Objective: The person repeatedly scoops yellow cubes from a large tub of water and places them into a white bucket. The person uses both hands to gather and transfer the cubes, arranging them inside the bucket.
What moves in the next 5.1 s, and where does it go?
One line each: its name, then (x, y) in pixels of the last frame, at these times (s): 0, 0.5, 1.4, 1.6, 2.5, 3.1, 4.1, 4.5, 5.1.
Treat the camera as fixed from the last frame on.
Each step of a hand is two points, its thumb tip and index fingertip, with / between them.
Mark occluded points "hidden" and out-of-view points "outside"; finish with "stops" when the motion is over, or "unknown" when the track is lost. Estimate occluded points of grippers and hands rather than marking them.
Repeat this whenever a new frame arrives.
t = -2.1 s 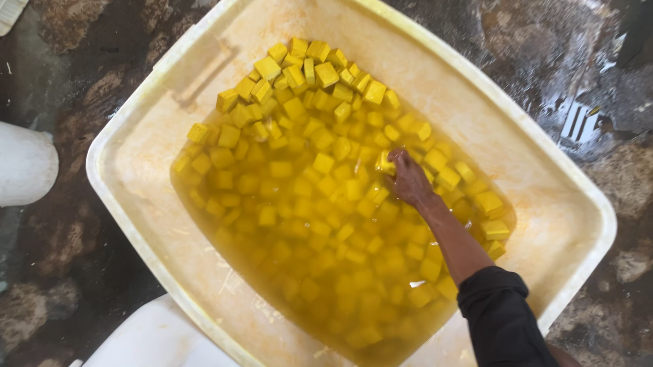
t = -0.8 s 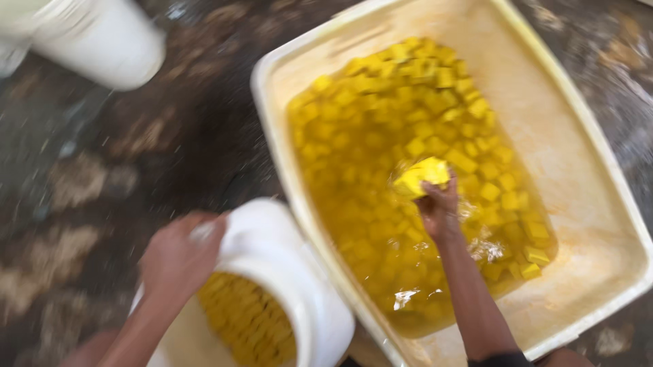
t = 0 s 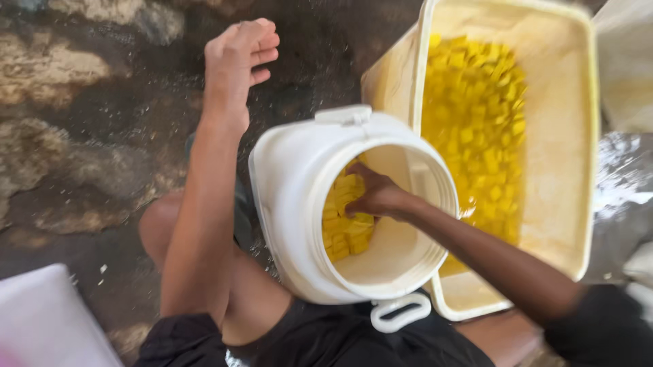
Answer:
left hand: (256, 25)/(269, 31) (240, 8)/(254, 11) outside outside outside (312, 60)/(310, 72) (295, 92)/(272, 100) (276, 84)/(253, 91) (363, 104)/(353, 82)
right hand: (341, 209)/(340, 163) (343, 188)/(343, 170) (336, 190)/(335, 184) (322, 188)/(323, 182) (332, 156)/(335, 144) (519, 232)/(511, 235) (384, 259)/(380, 251) (381, 257)/(379, 255) (393, 237)/(384, 230)

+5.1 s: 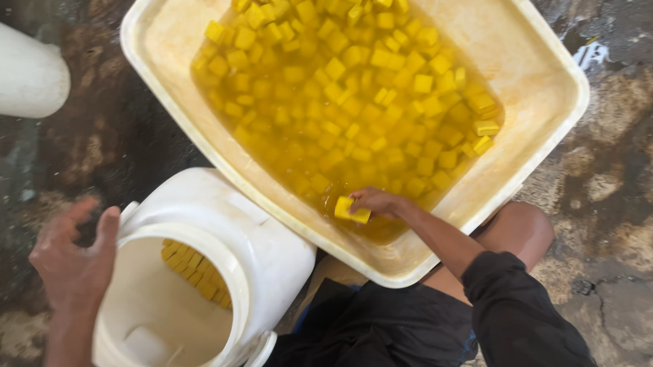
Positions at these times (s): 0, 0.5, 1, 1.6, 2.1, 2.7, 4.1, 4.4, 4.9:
handful of yellow cubes: (352, 210) (351, 187) (351, 189) (398, 134) (429, 100) (430, 107) (408, 129) (363, 142) (294, 188)
left hand: (105, 213)/(86, 204) (341, 171)/(336, 173) (327, 191)/(336, 185) (306, 232)/(287, 200) (223, 216)/(204, 199) (220, 218)/(205, 203) (228, 198)/(217, 184) (269, 202)/(252, 166) (290, 233)/(252, 202)
right hand: (348, 212)/(342, 208) (352, 212)/(352, 166) (347, 193)/(355, 160) (383, 142)/(409, 121) (419, 109)/(433, 87) (427, 121)/(435, 94) (390, 135)/(422, 111) (358, 144)/(369, 128) (278, 216)/(308, 146)

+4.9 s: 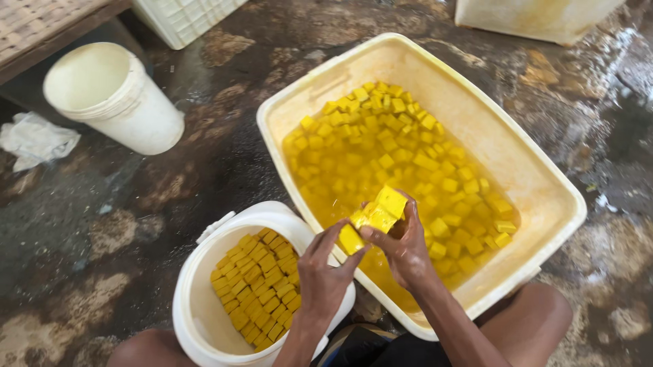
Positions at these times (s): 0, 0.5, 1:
handful of yellow cubes: (373, 217) (331, 225) (264, 257)
left hand: (361, 252)/(341, 222) (313, 274)/(276, 237) (154, 227)/(153, 221)
right hand: (362, 231)/(386, 193) (314, 252)/(336, 193) (263, 275)/(264, 231)

